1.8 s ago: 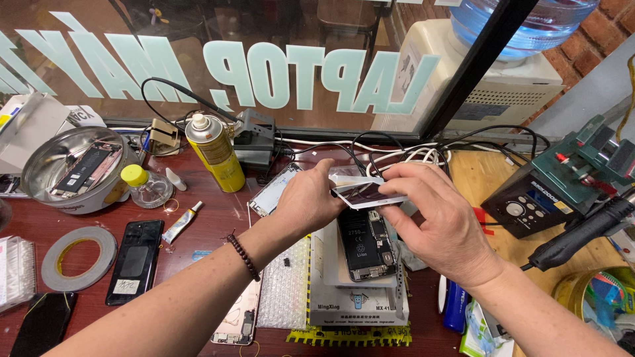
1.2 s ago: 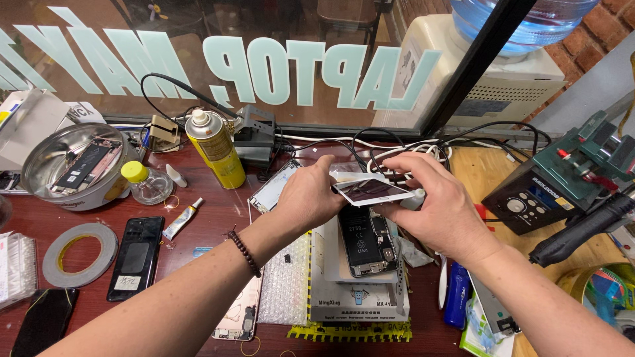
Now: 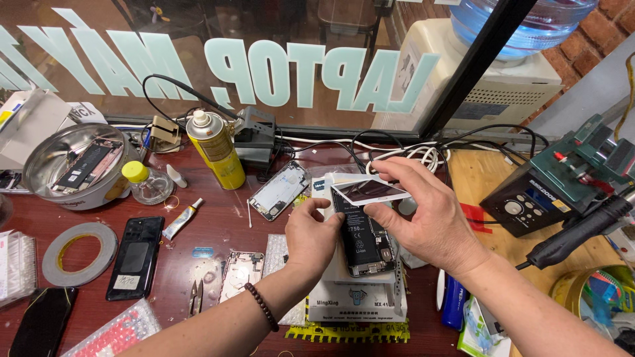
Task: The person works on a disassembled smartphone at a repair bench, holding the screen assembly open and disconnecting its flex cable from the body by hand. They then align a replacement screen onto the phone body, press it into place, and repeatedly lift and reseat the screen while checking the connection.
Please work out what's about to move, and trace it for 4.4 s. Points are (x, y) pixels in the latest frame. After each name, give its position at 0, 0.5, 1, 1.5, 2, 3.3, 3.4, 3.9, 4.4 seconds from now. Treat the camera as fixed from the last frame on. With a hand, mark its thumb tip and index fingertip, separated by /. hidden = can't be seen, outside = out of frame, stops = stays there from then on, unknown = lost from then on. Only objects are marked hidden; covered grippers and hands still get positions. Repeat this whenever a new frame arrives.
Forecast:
right hand: (368, 208)/(376, 165) (365, 207)/(375, 160) (366, 209)/(376, 158) (364, 224)/(385, 158) (363, 219)/(386, 150) stops

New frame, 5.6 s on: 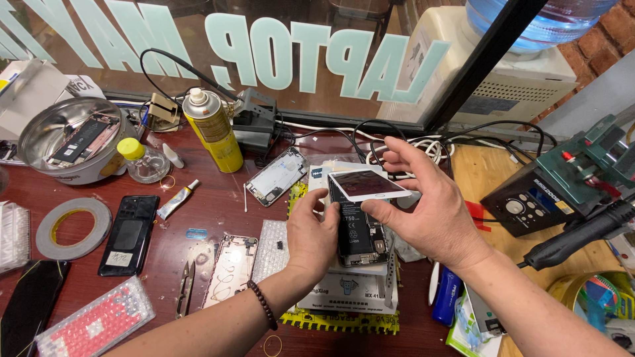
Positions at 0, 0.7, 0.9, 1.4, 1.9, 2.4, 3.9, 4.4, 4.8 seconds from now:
left hand: (335, 204)/(325, 192) (336, 205)/(328, 194) (336, 206)/(328, 194) (336, 204)/(326, 198) (336, 205)/(329, 202) (336, 205)/(326, 202) (336, 205)/(327, 192) (336, 206)/(325, 197) (336, 210)/(329, 205)

